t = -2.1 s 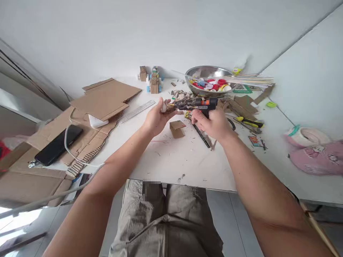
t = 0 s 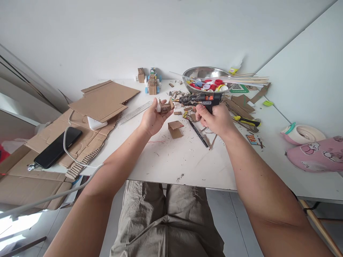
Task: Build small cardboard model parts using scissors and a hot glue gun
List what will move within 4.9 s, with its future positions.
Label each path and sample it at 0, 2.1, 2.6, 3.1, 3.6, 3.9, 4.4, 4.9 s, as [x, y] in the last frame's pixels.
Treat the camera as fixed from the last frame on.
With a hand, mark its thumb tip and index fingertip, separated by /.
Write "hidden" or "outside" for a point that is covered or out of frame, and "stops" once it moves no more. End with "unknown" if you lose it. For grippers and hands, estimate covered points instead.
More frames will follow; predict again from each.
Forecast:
black hot glue gun: [204, 100] [240, 107] [245, 115] stops
cardboard chassis with white bottle-cap wheels: [164, 108] [158, 105] [159, 107] [162, 108] [170, 113] [170, 114] [172, 113] [175, 115]
folded cardboard piece: [175, 129] [175, 129] [175, 131] [177, 134] [188, 106] [186, 109] [187, 111] [183, 115]
left hand: [153, 96]/[164, 97] [146, 97]/[158, 96] [146, 97]/[157, 98] [151, 99]/[160, 100] [161, 104]/[169, 104] [161, 104]/[171, 105] [162, 105]/[173, 105] [170, 107]/[179, 108]
right hand: [196, 103]/[198, 117] [227, 105]/[226, 103] [171, 129]/[169, 122] [173, 137]/[170, 130] [184, 111]/[193, 110] [182, 115]/[188, 115] [182, 117]/[188, 118] [179, 121]/[183, 119]

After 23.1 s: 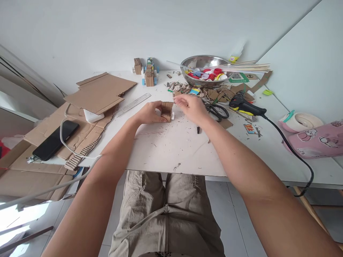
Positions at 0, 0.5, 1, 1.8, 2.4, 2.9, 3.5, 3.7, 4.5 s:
black hot glue gun: [243, 105] [239, 99] [251, 69] [181, 105] [181, 105] [182, 105] [184, 106] [185, 105] [193, 103]
right hand: [171, 96]/[173, 103] [228, 106]/[235, 98] [223, 81]/[225, 83] [166, 111]/[181, 119] [165, 112]/[182, 118] [167, 114]/[180, 117] [166, 115]/[181, 117] [167, 115]/[182, 118] [176, 114]/[195, 119]

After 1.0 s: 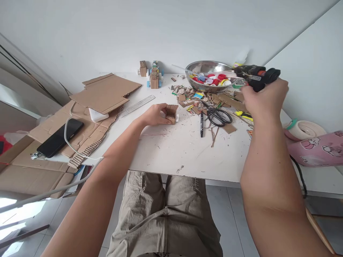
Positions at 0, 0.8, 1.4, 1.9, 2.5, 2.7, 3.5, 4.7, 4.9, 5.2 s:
black hot glue gun: [256, 76] [186, 109] [186, 108] [187, 109] [189, 109] [190, 109] [199, 108] [199, 105] stops
right hand: [228, 87]/[229, 89] [170, 114]/[185, 122] [170, 115]/[185, 121] [171, 116]/[184, 119] [171, 118]/[185, 120] [172, 118]/[186, 121] [180, 117]/[199, 123] [180, 114]/[198, 120] stops

